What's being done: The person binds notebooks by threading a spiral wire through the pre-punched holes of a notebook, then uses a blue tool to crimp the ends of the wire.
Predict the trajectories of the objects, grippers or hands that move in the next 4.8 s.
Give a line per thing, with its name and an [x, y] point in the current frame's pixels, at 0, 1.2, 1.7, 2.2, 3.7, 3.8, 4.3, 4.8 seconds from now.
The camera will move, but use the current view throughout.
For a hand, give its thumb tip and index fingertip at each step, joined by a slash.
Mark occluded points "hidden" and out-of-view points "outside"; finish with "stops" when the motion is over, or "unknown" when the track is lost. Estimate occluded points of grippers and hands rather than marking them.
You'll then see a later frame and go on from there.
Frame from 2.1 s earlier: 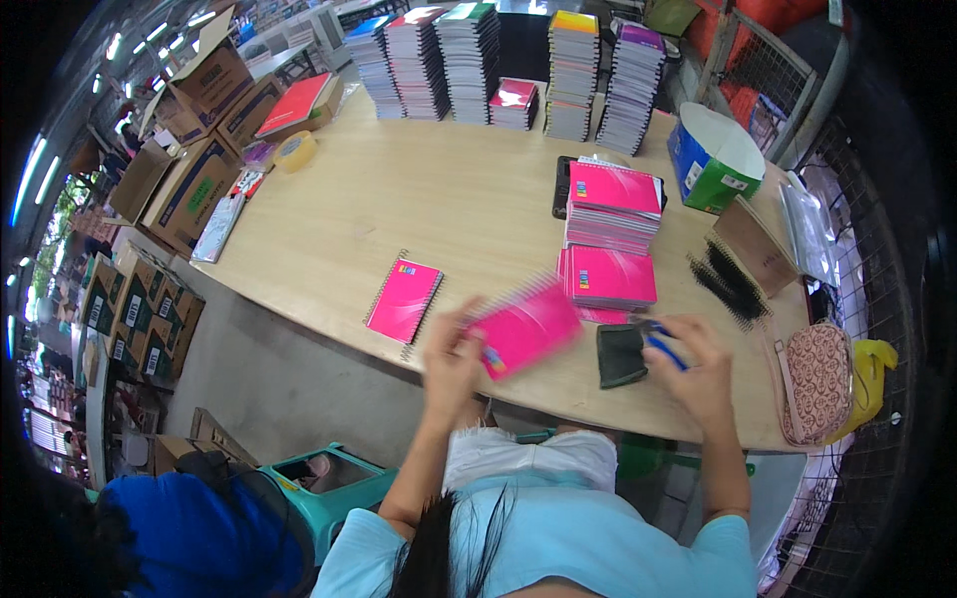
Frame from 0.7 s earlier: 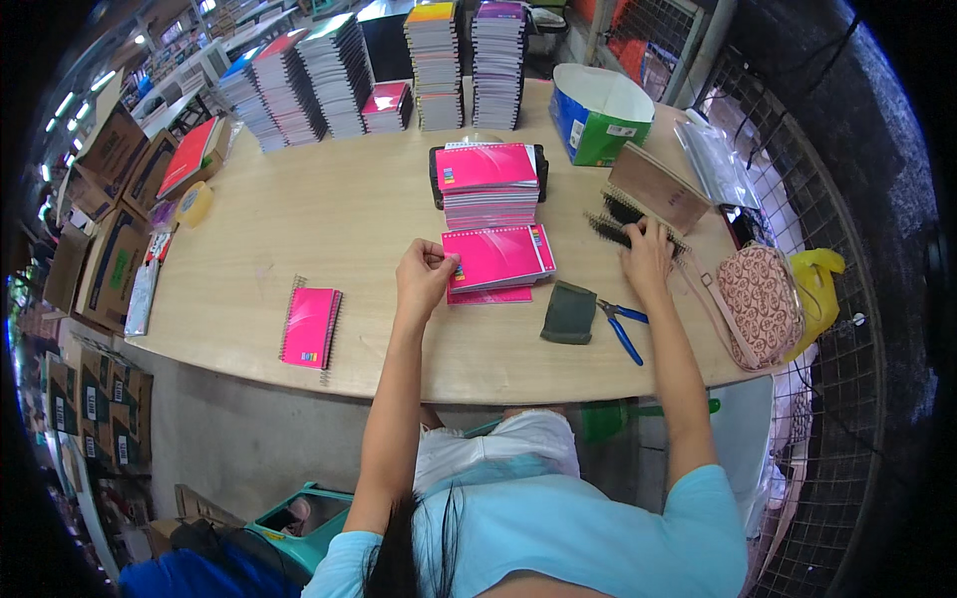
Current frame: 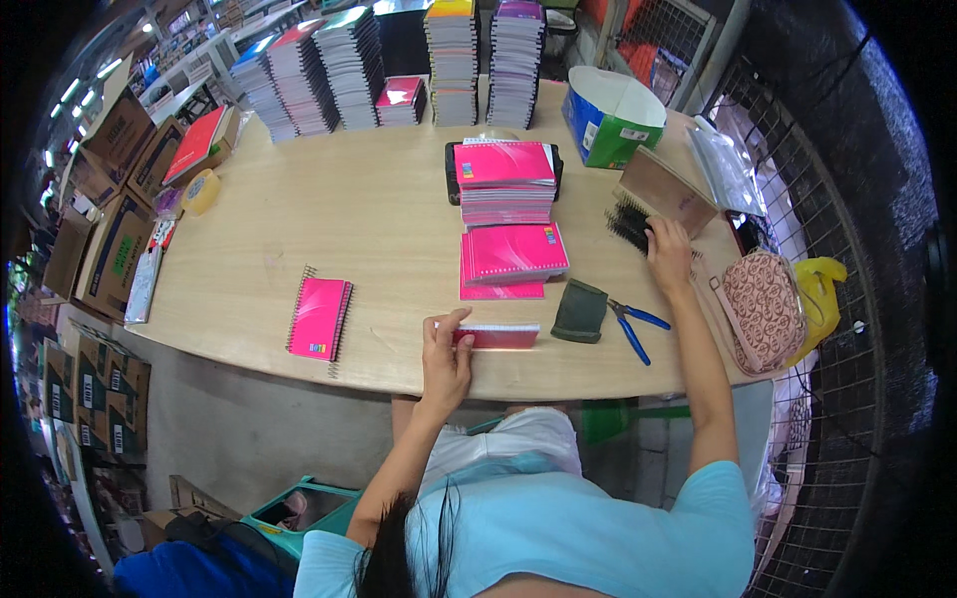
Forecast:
dark green rubber pad: [579, 311] [579, 311] [579, 311] [579, 311] [549, 346] [550, 352] [541, 333] [525, 339]
pink notebook: [495, 336] [499, 341] [498, 342] [499, 343] [528, 355] [525, 356] [530, 354] [520, 354]
black spiral wire: hidden [563, 343] [552, 347] [550, 344] [571, 372] [571, 375] [565, 363] [532, 359]
left hand: [470, 339]/[466, 314] [484, 342]/[472, 331] [488, 343]/[476, 331] [490, 345]/[481, 333] [536, 364]/[503, 329] [536, 363]/[503, 329] [528, 357]/[503, 324] [497, 334]/[495, 322]
right hand: [645, 234]/[646, 221] [552, 355]/[545, 337] [543, 355]/[545, 337] [538, 355]/[545, 344] [561, 346]/[548, 335] [564, 345]/[552, 334] [553, 335]/[546, 325] [552, 336]/[540, 330]

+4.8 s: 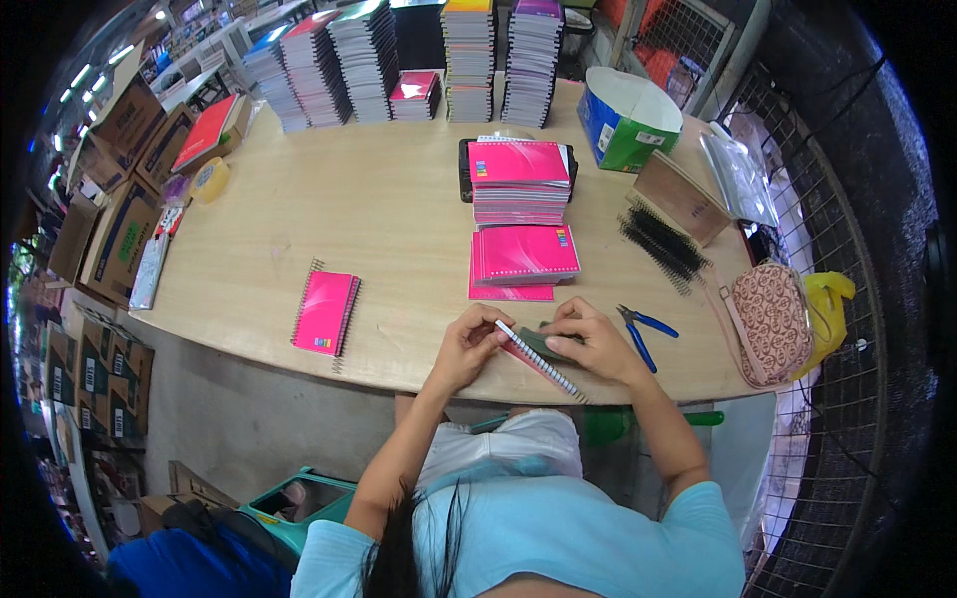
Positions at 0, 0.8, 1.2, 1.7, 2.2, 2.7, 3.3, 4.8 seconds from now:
blue-handled pliers: [640, 327] [631, 324] [612, 325] [540, 323] [599, 305] [655, 319] stops
dark green rubber pad: [537, 342] [545, 341] [545, 341] [545, 341] [545, 341] [545, 341] [597, 325] [597, 317]
pink notebook: [531, 357] [522, 379] [525, 379] [521, 391] [404, 365] [329, 320] stops
pink notebook: [528, 250] [528, 250] [528, 250] [528, 250] [528, 250] [528, 250] [530, 249] [500, 337]
black spiral wire: [543, 363] [535, 362] [538, 362] [533, 373] [404, 344] [344, 328] [303, 303] [303, 303]
left hand: [508, 336]/[507, 323] [500, 350]/[489, 305] [506, 356]/[496, 311] [502, 359]/[487, 308] [377, 318]/[382, 307] [357, 282]/[364, 281] [499, 246]/[493, 234] [466, 342]/[472, 314]
right hand: [564, 340]/[552, 333] [609, 342]/[627, 304] [608, 339]/[612, 306] [548, 341]/[536, 326] [601, 326]/[608, 294] [650, 331]/[665, 305] [606, 355]/[617, 326] [647, 254]/[652, 245]

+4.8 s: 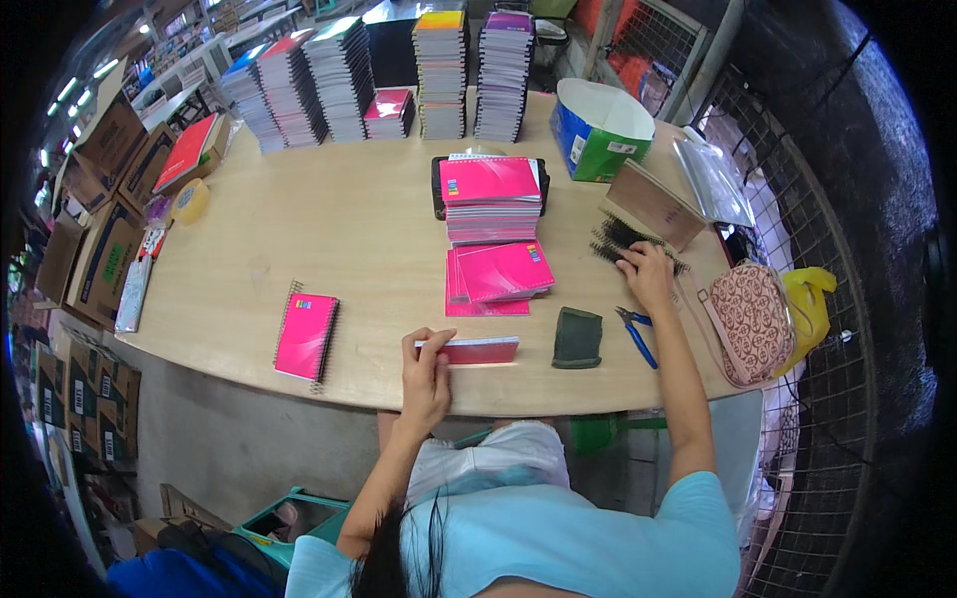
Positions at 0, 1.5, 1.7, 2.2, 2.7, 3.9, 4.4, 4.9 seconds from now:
pink notebook: [478, 351] [488, 351] [489, 353] [489, 353] [494, 358] [497, 361] [502, 367] [506, 372]
black spiral wire: [636, 263] [557, 354] [550, 354] [555, 355] [553, 362] [565, 370] [581, 379] [556, 380]
left hand: [445, 357]/[450, 330] [482, 351]/[464, 336] [482, 352]/[464, 336] [499, 353]/[465, 334] [505, 361]/[471, 340] [511, 365]/[478, 344] [516, 372]/[483, 350] [521, 376]/[488, 358]
right hand: [623, 261]/[628, 252] [551, 361]/[542, 347] [547, 361]/[542, 346] [546, 361]/[546, 349] [542, 365]/[539, 352] [551, 379]/[548, 361] [543, 378]/[547, 366] [542, 383]/[550, 371]

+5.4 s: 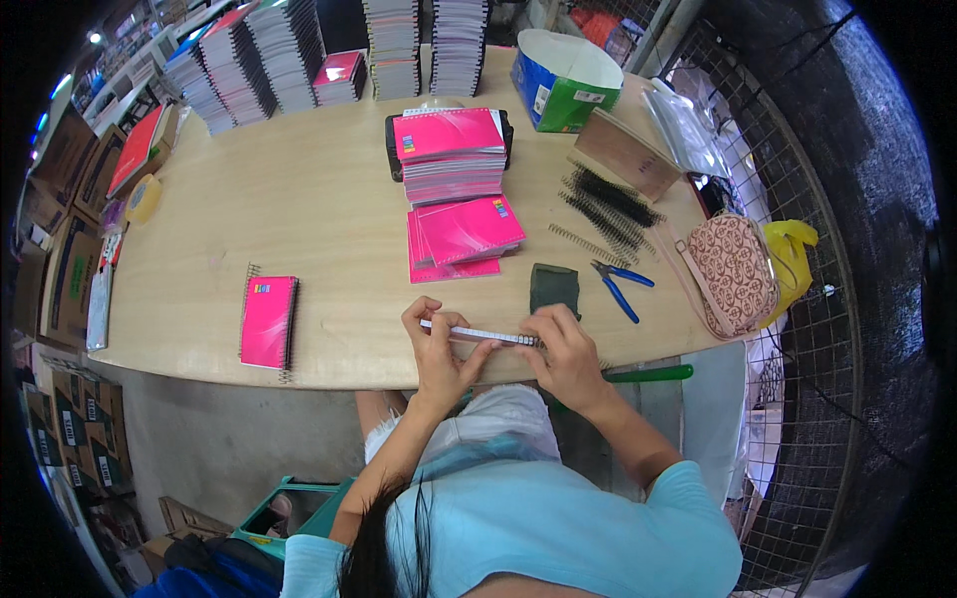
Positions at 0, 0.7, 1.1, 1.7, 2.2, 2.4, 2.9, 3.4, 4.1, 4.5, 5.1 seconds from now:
blue-handled pliers: [616, 283] [616, 283] [616, 283] [616, 283] [616, 283] [616, 283] [616, 283] [618, 289] [481, 328] [601, 274] [601, 308]
dark green rubber pad: [555, 287] [556, 282] [532, 308] [524, 321] [516, 328] [521, 313] [499, 305] stops
pink notebook: [477, 335] [484, 337] [488, 332] [502, 343] [504, 341] [496, 343] [494, 348] [491, 347] [479, 357] [274, 307] [264, 321]
black spiral wire: [534, 341] [565, 356] [553, 351] [523, 347] [533, 348] [519, 344] [515, 340] [503, 327] [495, 335] [251, 286] [242, 312]
left hand: [494, 342]/[461, 324] [501, 346]/[464, 318] [504, 342]/[468, 310] [511, 346]/[476, 312] [512, 342]/[471, 302] [475, 331]/[461, 297] [466, 332]/[456, 296] [460, 325]/[435, 278] [455, 336]/[427, 290] [258, 332]/[242, 312] [264, 333]/[236, 319]
right hand: [520, 343]/[526, 335] [558, 320]/[541, 287] [550, 324]/[521, 309] [540, 327]/[521, 305] [539, 316]/[512, 295] [520, 320]/[507, 298] [540, 325]/[533, 284] [606, 300]/[624, 273] [508, 335]/[486, 304] [604, 284]/[607, 254] [548, 340]/[557, 291]

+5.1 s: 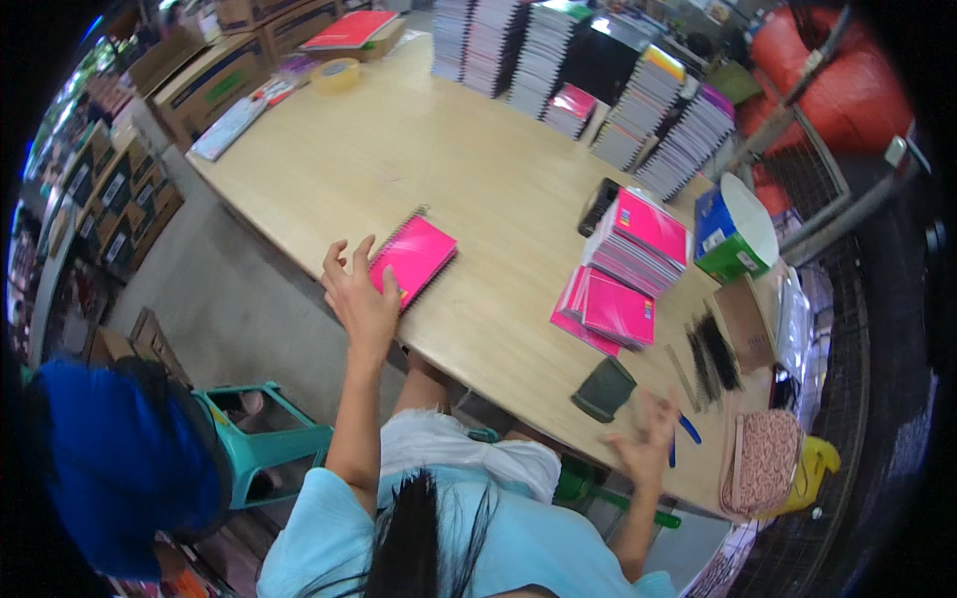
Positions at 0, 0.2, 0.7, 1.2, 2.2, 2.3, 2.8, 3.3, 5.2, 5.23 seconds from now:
dark green rubber pad: [604, 389] [612, 380] [656, 393] [656, 393] [656, 393] [656, 393] [656, 393] [656, 393] [624, 404] [621, 402]
pink notebook: [618, 308] [618, 308] [616, 318] [602, 327] [565, 367] [565, 367] [566, 373] [566, 376] [581, 408] [581, 406]
black spiral wire: hidden hidden hidden [696, 357] [612, 396] [617, 397] [610, 399] [606, 396] [601, 422] [605, 427]
left hand: [395, 272]/[379, 243] [544, 297]/[544, 263] [640, 331]/[646, 334] [558, 309]/[625, 290] [548, 358]/[554, 348] [548, 359]/[554, 349] [553, 367]/[560, 358] [555, 371]/[560, 359] [584, 411]/[576, 369] [583, 408]/[577, 367]
right hand: [611, 430]/[642, 396] [592, 412]/[609, 384] [669, 408]/[681, 395] [692, 362]/[697, 353] [603, 400]/[604, 387] [601, 404]/[606, 386] [601, 402]/[608, 387] [593, 401]/[602, 387] [619, 410]/[606, 390] [624, 407]/[606, 391]

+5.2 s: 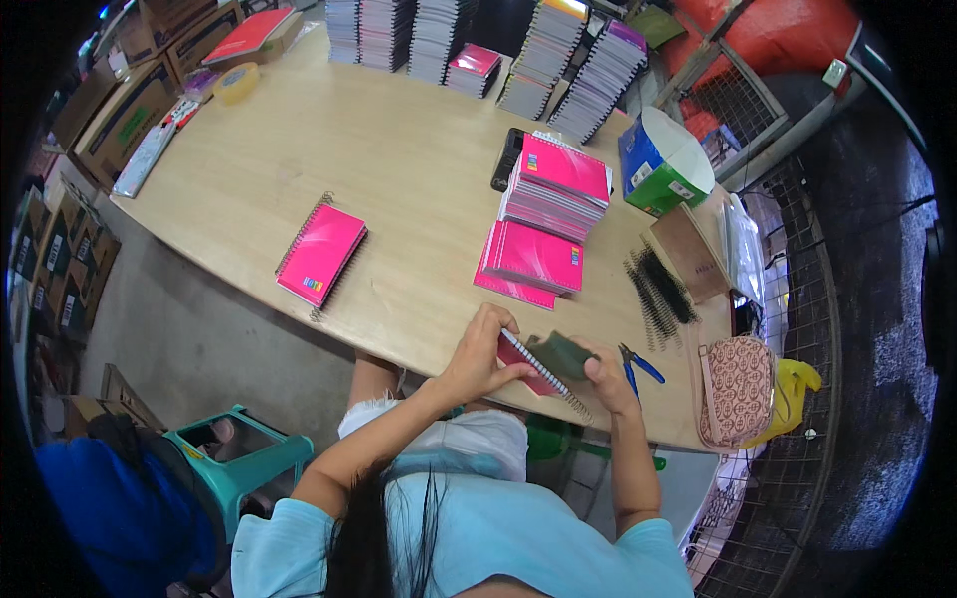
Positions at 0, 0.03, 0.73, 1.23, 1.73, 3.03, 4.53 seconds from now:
blue-handled pliers: [634, 365] [634, 365] [634, 365] [639, 368] [535, 312] [645, 338] [633, 358]
dark green rubber pad: [564, 356] [560, 355] [541, 336] [531, 343] stops
pink notebook: [528, 366] [527, 364] [526, 368] [512, 356] [495, 368] [327, 269] [321, 245]
black spiral wire: [550, 378] [555, 382] [538, 363] [531, 340] [515, 352] [334, 280] [303, 233]
left hand: [531, 370]/[513, 328] [529, 366]/[513, 325] [503, 343]/[502, 321] [496, 332]/[493, 288] [484, 340]/[480, 295] [360, 211]/[366, 203] [590, 258]/[608, 258]
right hand: [565, 362]/[551, 344] [570, 359]/[551, 344] [547, 357]/[547, 319] [628, 378]/[652, 358] [546, 333]/[529, 301] [637, 344]/[650, 329] [651, 292]/[656, 282]

